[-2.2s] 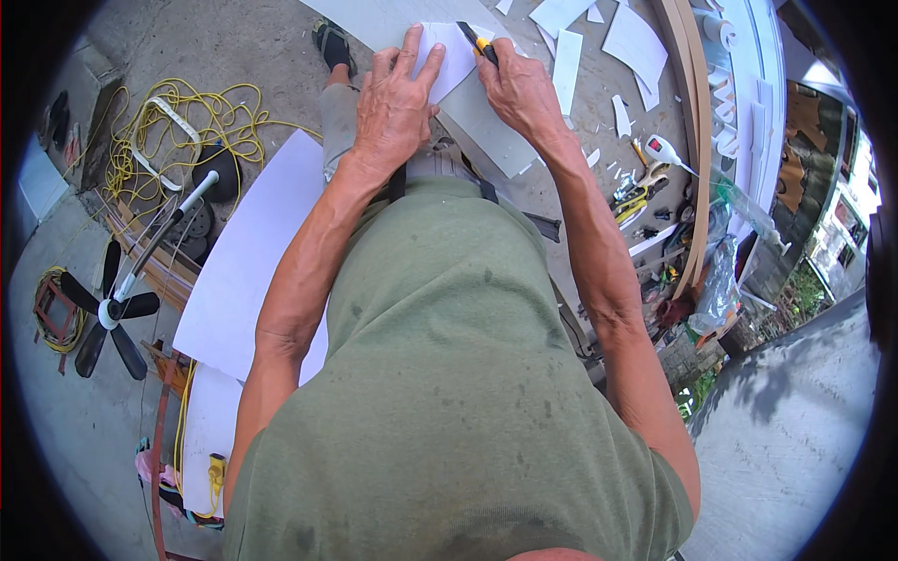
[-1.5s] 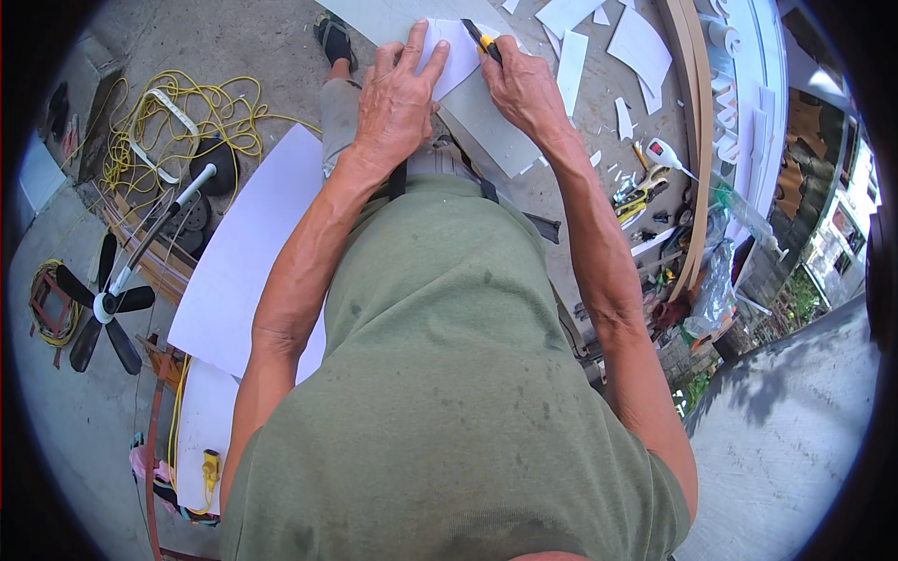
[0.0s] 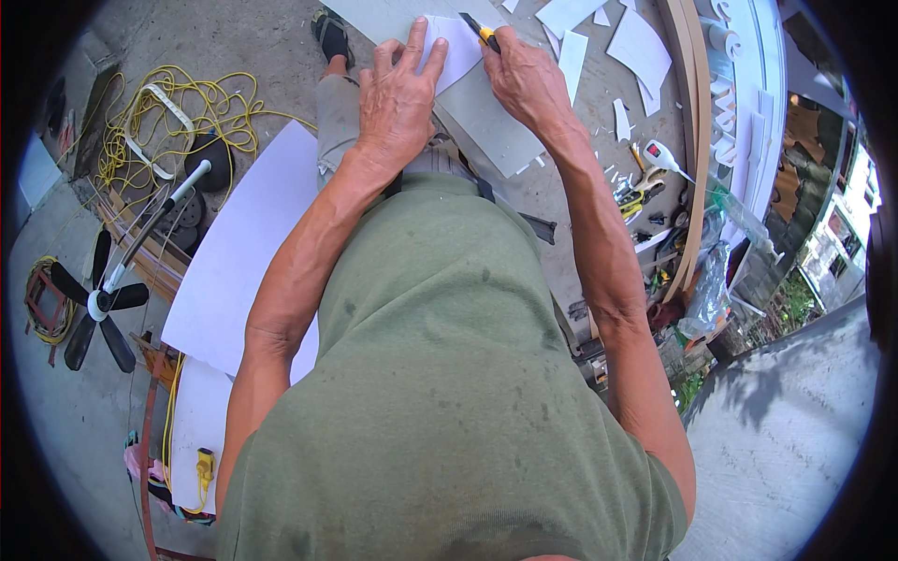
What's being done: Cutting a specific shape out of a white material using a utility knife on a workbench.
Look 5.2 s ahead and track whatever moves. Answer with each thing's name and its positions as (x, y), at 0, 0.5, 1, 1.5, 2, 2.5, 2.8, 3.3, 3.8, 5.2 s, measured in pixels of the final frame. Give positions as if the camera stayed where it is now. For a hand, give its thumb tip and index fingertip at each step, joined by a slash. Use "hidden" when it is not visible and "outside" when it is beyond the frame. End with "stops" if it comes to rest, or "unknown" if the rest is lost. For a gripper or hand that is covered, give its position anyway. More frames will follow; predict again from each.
yellow and black utility knife: (487, 36) (488, 38) (488, 39) (484, 37) (483, 41) (479, 46) (478, 47) (486, 46) (477, 52) (476, 63)
small white sheet with pencil outline: (450, 50) (449, 47) (448, 47) (448, 47) (450, 48) (450, 52) (449, 56) (454, 70) stops
left hand: (417, 97)/(444, 44) (404, 93)/(445, 39) (405, 93)/(448, 40) (403, 94)/(443, 41) (402, 102)/(441, 38) (421, 117)/(442, 41) (434, 104)/(446, 47) (413, 115)/(446, 46) (427, 121)/(441, 45) (428, 90)/(445, 46)
right hand: (484, 52)/(502, 53) (485, 54)/(503, 55) (484, 53)/(503, 56) (484, 53)/(499, 57) (479, 57)/(496, 60) (476, 67)/(489, 68) (470, 60)/(490, 66) (492, 63)/(505, 64) (473, 75)/(487, 75) (469, 78)/(486, 86)

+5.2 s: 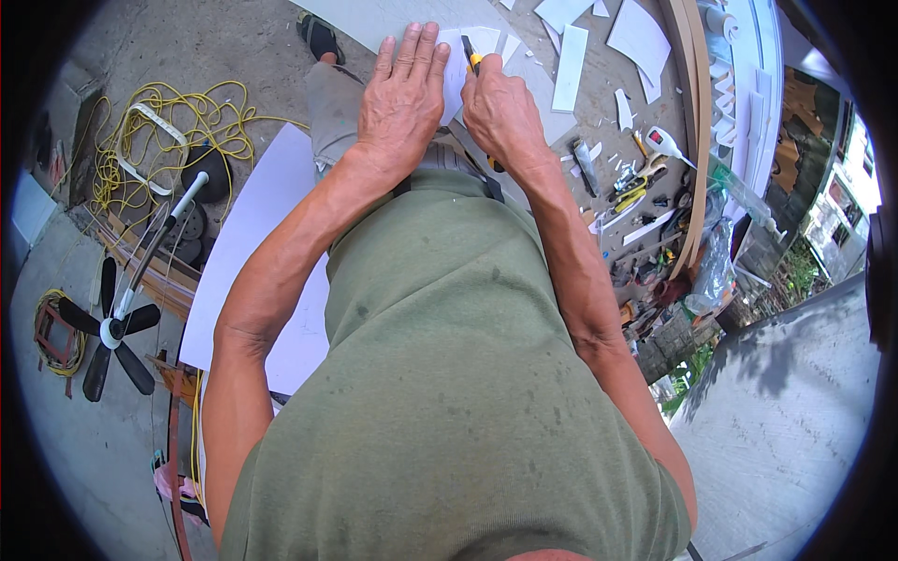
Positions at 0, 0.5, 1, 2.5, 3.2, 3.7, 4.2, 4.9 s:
yellow and black utility knife: (476, 62) (476, 64) (474, 68) (468, 81) (468, 88) (468, 88) (467, 94) (467, 100)
left hand: (428, 92)/(442, 46) (433, 118)/(441, 42) (426, 98)/(439, 43) (425, 97)/(442, 47) unknown
right hand: (469, 79)/(487, 84) (468, 78)/(490, 84) (467, 85)/(484, 91) (460, 106)/(477, 106) (460, 101)/(477, 112) (459, 103)/(477, 114) (459, 109)/(476, 117) (458, 116)/(475, 123)

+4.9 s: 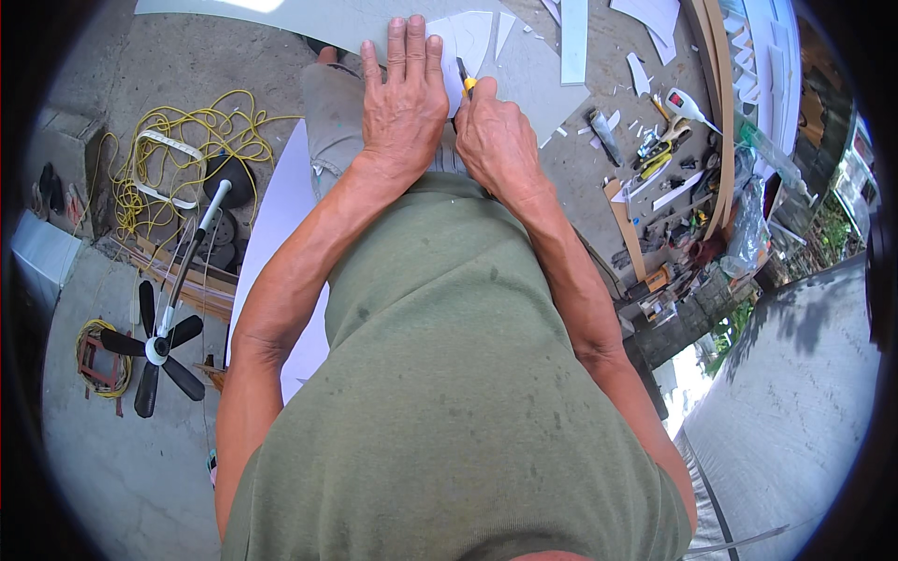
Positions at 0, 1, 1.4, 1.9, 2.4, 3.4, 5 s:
yellow and black utility knife: (470, 84) (472, 91) (523, 84) (513, 77) (516, 45) (501, 38) (484, 40)
small white sheet with pencil outline: (453, 59) (455, 58) (456, 51) (459, 46) (457, 57) (438, 45) (434, 39)
left hand: (427, 90)/(432, 36) (428, 93)/(433, 34) (449, 93)/(436, 33) (456, 100)/(447, 37) (469, 112)/(447, 55) (395, 94)/(436, 30) (413, 95)/(442, 35)
right hand: (463, 103)/(483, 107) (464, 108)/(485, 112) (504, 102)/(520, 109) (500, 69)/(512, 82) (498, 41)/(509, 45) (497, 54)/(514, 46) (480, 58)/(501, 56)

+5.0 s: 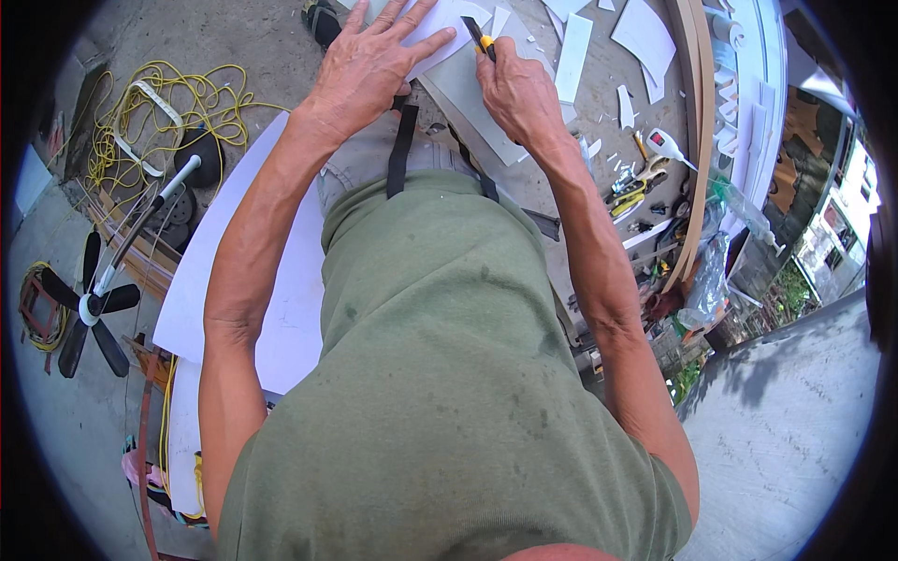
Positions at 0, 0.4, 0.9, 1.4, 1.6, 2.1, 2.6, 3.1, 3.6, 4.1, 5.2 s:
small white sheet with pencil outline: (441, 31) (441, 34) (441, 32) (444, 33) (444, 33) (448, 32) (460, 50) (460, 52) (462, 51) (463, 53) (469, 60)
left hand: (405, 82)/(450, 28) (397, 79)/(438, 6) (402, 78)/(439, 2) (405, 79)/(439, 4) (406, 80)/(438, 5) (416, 81)/(455, 4) (429, 96)/(472, 35) (433, 97)/(467, 37) (431, 95)/(464, 36) (433, 99)/(462, 37) (449, 120)/(463, 49)
right hand: (479, 60)/(499, 64) (481, 64)/(500, 62) (481, 71)/(497, 62) (475, 73)/(492, 67) (473, 74)/(490, 68) (478, 62)/(499, 68) (514, 57)/(521, 57) (504, 66)/(516, 65) (491, 66)/(510, 70) (492, 67)/(508, 72) (504, 71)/(519, 70)

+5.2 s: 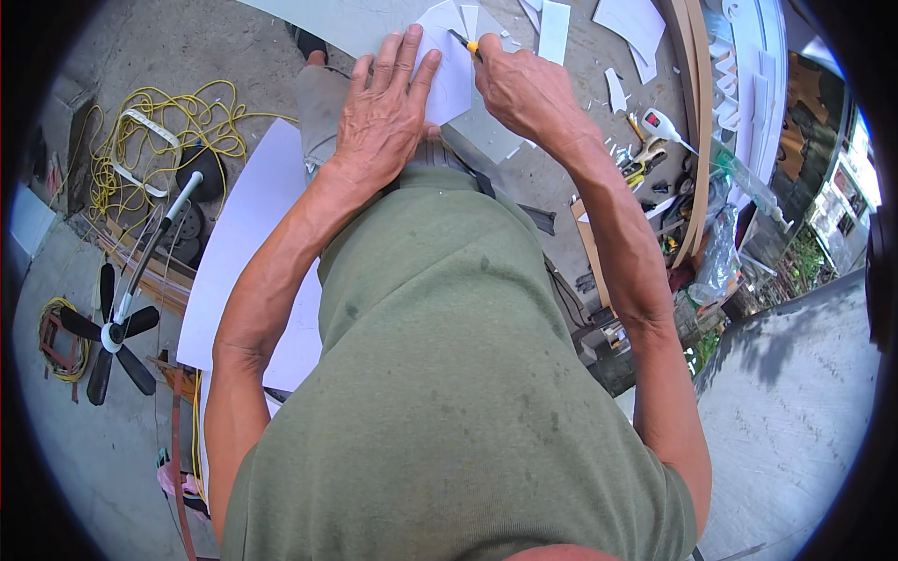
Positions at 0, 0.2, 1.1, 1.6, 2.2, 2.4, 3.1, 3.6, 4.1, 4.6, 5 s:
yellow and black utility knife: (474, 48) (472, 52) (466, 56) (474, 58) (480, 57) (479, 57) (480, 59) (480, 65) (481, 71) (482, 72) (483, 78)
left hand: (432, 125)/(436, 54) (432, 127)/(435, 56) (432, 125)/(435, 55) (447, 125)/(444, 55) (462, 100)/(449, 30) stops
right hand: (482, 71)/(498, 68) (480, 72)/(496, 70) (461, 73)/(484, 76) (472, 71)/(495, 75) (482, 77)/(500, 79) (479, 81)/(497, 82) (484, 82)/(500, 83) (483, 88)/(500, 89) (484, 94)/(501, 93) stops

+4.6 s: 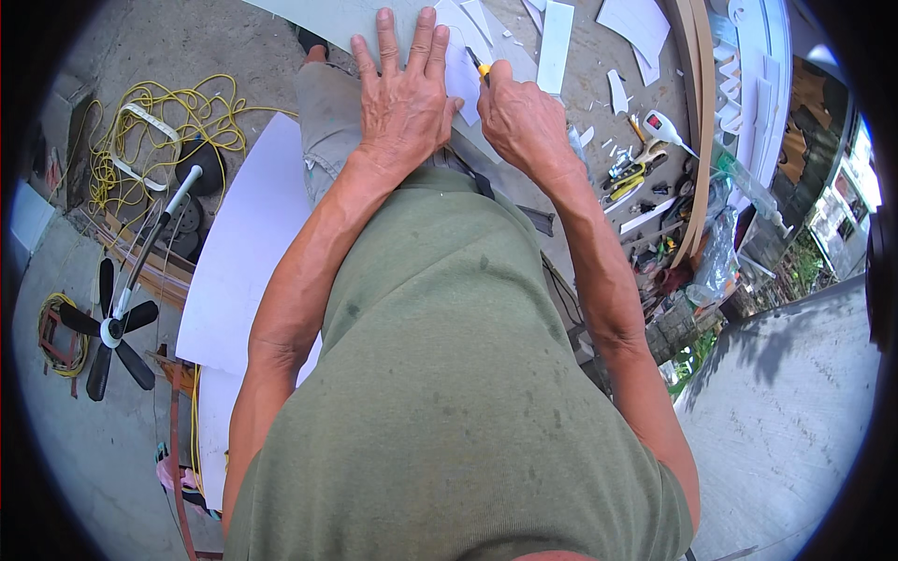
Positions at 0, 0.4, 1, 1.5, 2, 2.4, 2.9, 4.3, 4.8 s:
yellow and black utility knife: (484, 70) (485, 76) (483, 79) (495, 88) (490, 54) (484, 53) (478, 51) (484, 74) (516, 76)
right hand: (481, 88)/(502, 91) (481, 93)/(502, 96) (482, 96)/(501, 97) (483, 100)/(500, 106) (479, 70)/(500, 71) (477, 68)/(498, 71) (472, 72)/(494, 72) (484, 90)/(502, 95) (502, 91)/(521, 94)

